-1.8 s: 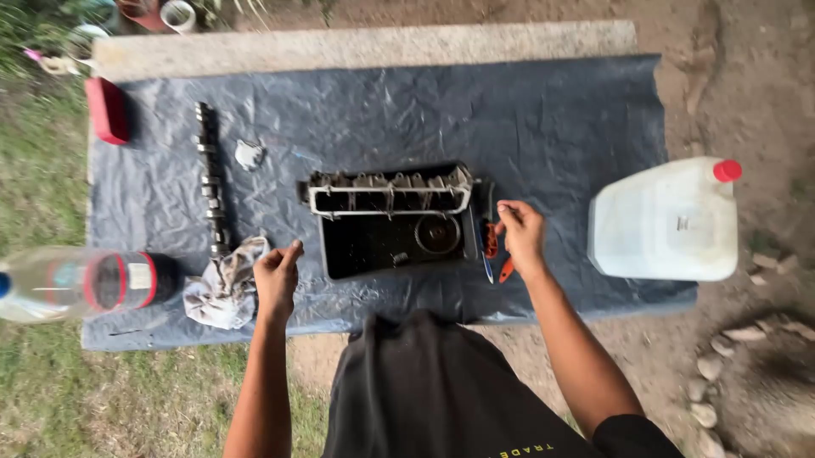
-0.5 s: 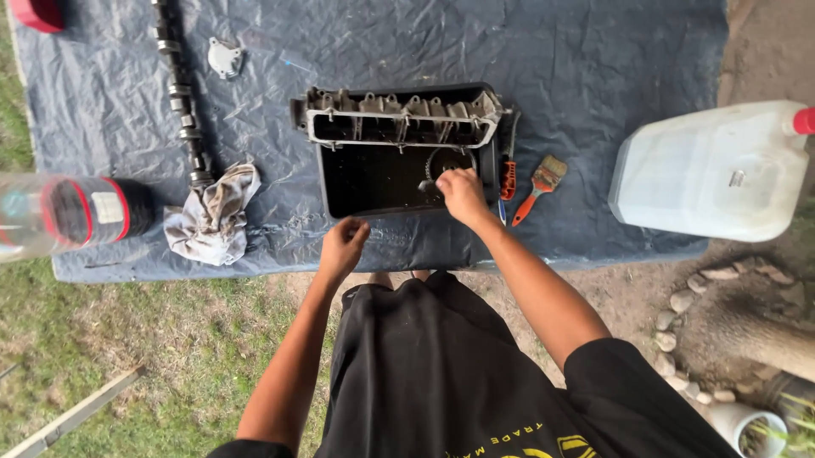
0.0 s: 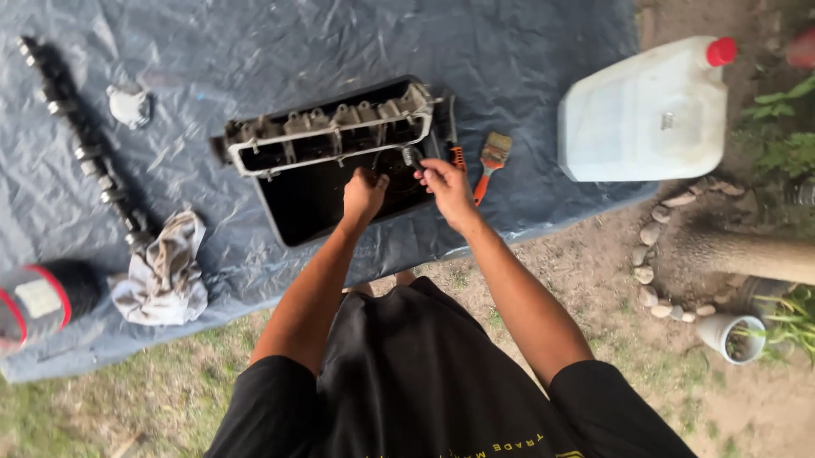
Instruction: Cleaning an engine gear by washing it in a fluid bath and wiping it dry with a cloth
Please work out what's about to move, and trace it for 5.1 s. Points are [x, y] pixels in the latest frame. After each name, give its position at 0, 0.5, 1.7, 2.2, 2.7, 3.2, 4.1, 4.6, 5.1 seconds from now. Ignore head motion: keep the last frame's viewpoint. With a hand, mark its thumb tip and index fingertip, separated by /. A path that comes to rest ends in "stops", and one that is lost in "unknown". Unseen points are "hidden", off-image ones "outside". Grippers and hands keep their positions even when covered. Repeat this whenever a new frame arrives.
round toothed metal engine gear: [396, 169] [386, 174] [341, 199] [336, 204] [344, 188] stops
small black scrubbing brush: [416, 162] [419, 170] [397, 181] [385, 186] [397, 189] [365, 185] [356, 185] [359, 197] [352, 205]
left hand: [385, 176]/[373, 177] [365, 184]/[359, 182] [345, 195]/[344, 168] [303, 181]/[344, 172] [371, 208]/[342, 164] [355, 215]/[316, 161] [337, 208]/[317, 195] [331, 212]/[311, 189] [332, 212]/[315, 189]
right hand: [426, 172]/[419, 164] [429, 182]/[424, 170] [407, 191]/[404, 179] [398, 194]/[396, 182] [409, 196]/[407, 185] [383, 189]/[377, 184] [372, 176]/[375, 180] [376, 185]/[367, 186] [368, 191]/[359, 194]

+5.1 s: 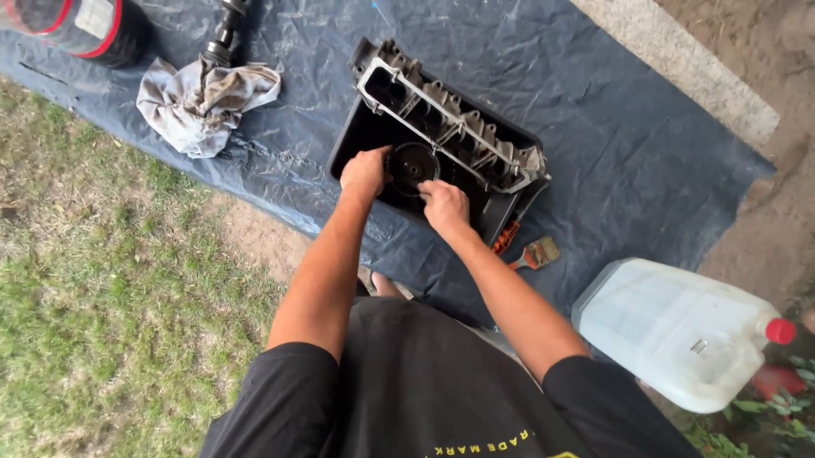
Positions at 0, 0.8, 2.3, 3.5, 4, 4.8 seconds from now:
small black scrubbing brush: [416, 188] [427, 168] [435, 166] [433, 162] [435, 172] [432, 171]
left hand: [387, 180]/[391, 151] [389, 178]/[392, 153] [414, 202]/[403, 142] [419, 198]/[404, 139] [412, 200]/[406, 141] [426, 201]/[404, 146]
right hand: [426, 191]/[417, 187] [433, 175]/[432, 178] [439, 174]/[433, 164] [442, 177]/[434, 161] [445, 194]/[438, 183] [437, 178]/[432, 169]

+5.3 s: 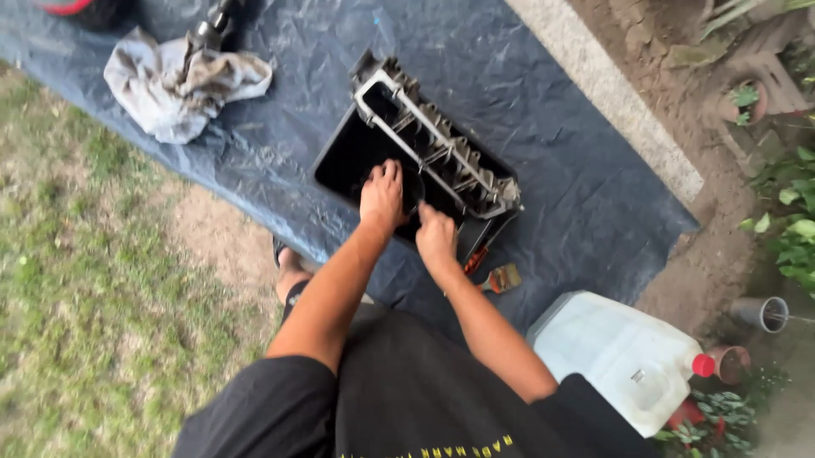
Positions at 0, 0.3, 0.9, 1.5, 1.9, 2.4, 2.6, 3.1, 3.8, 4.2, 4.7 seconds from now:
small black scrubbing brush: [420, 204] [421, 206] [421, 205] [421, 213] [423, 212] [419, 204] [417, 192] [416, 209] [420, 195] [418, 186] [419, 202]
left hand: [406, 222]/[395, 164] [407, 220]/[397, 164] [407, 225]/[398, 168] [406, 229]/[401, 170] [392, 222]/[411, 165] [398, 220]/[402, 159] [384, 221]/[401, 166] [391, 223]/[403, 165] [392, 226]/[406, 166] [390, 217]/[404, 166] [395, 225]/[404, 163]
right hand: [427, 215]/[419, 204] [428, 212]/[421, 201] [428, 216]/[420, 207] [427, 220]/[420, 219] [427, 224]/[423, 216] [426, 212]/[419, 203] [423, 207]/[416, 196] [426, 224]/[416, 213] [426, 209]/[417, 196] [420, 186]/[418, 190] [425, 219]/[418, 204]

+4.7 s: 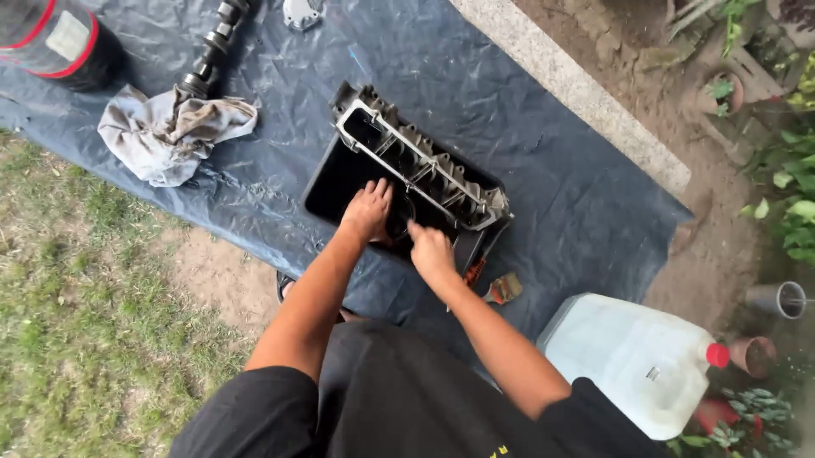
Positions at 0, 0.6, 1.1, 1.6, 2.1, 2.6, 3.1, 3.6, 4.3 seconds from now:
round toothed metal engine gear: [393, 214] [391, 212] [391, 212] [382, 203] [374, 205] [375, 207] [375, 208] [378, 206] [380, 204]
small black scrubbing brush: [409, 221] [411, 228] [408, 214] [406, 211] [401, 215] [390, 198] [393, 221] [396, 205] [396, 213]
left hand: [389, 246]/[392, 186] [388, 246]/[390, 183] [384, 244]/[389, 181] [393, 229]/[369, 174] [384, 236]/[363, 178] [373, 222]/[364, 180] [369, 219]/[365, 182] [379, 230]/[367, 179] [379, 233]/[368, 178]
right hand: [416, 237]/[408, 224] [413, 232]/[408, 224] [409, 219]/[406, 217] [412, 223]/[408, 214] [405, 226]/[402, 218] [394, 207]/[388, 200] [400, 232]/[393, 224] [403, 214]/[396, 207] [400, 221]/[395, 214]

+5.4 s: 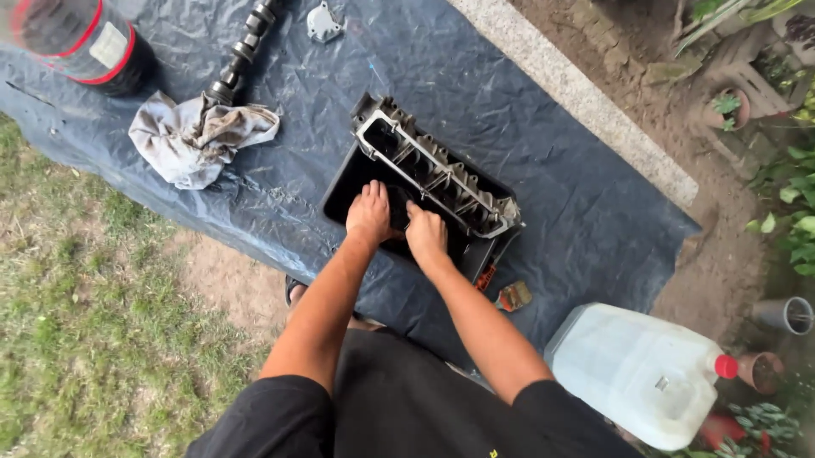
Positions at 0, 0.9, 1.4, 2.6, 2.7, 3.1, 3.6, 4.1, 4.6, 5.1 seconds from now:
small black scrubbing brush: [407, 202] [413, 229] [432, 220] [409, 212] [406, 202] [410, 214] [415, 229] [415, 222] [407, 201] [412, 226]
right hand: [410, 198]/[407, 206] [415, 234]/[409, 231] [441, 234]/[436, 225] [418, 229]/[408, 212] [419, 222]/[408, 206] [418, 230]/[408, 218] [422, 245]/[417, 231] [420, 236]/[419, 228] [411, 210]/[408, 202] [414, 234]/[411, 226]

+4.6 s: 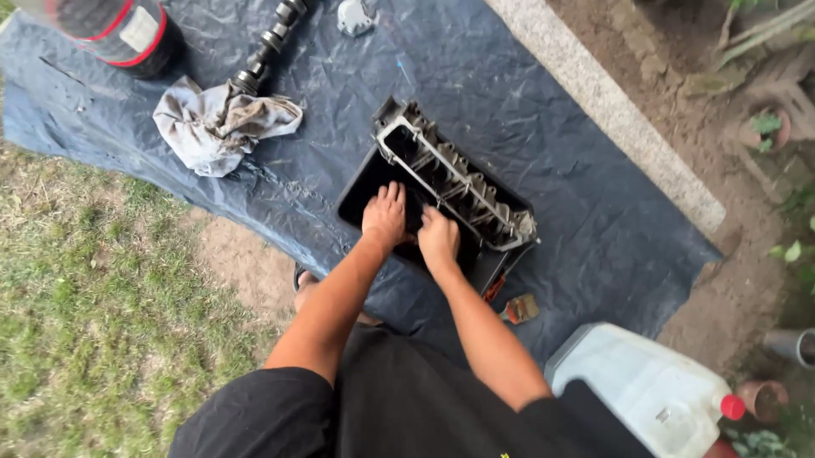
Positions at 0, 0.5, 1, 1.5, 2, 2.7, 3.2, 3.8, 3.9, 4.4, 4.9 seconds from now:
small black scrubbing brush: [424, 206] [426, 232] [428, 212] [426, 214] [431, 226] [416, 203] [420, 233] [425, 222] [423, 217] [420, 223] [420, 199]
left hand: [416, 239]/[401, 185] [416, 243]/[400, 187] [415, 239]/[399, 183] [415, 242]/[400, 183] [394, 242]/[410, 191] [414, 237]/[389, 190] stops
right hand: [427, 216]/[424, 207] [428, 241]/[426, 232] [429, 222]/[427, 211] [424, 218]/[423, 215] [433, 231]/[431, 225] [420, 218]/[419, 211] [422, 236]/[420, 232] [428, 231]/[424, 225] [425, 223]/[421, 222] [420, 227]/[419, 221] [424, 210]/[421, 206]

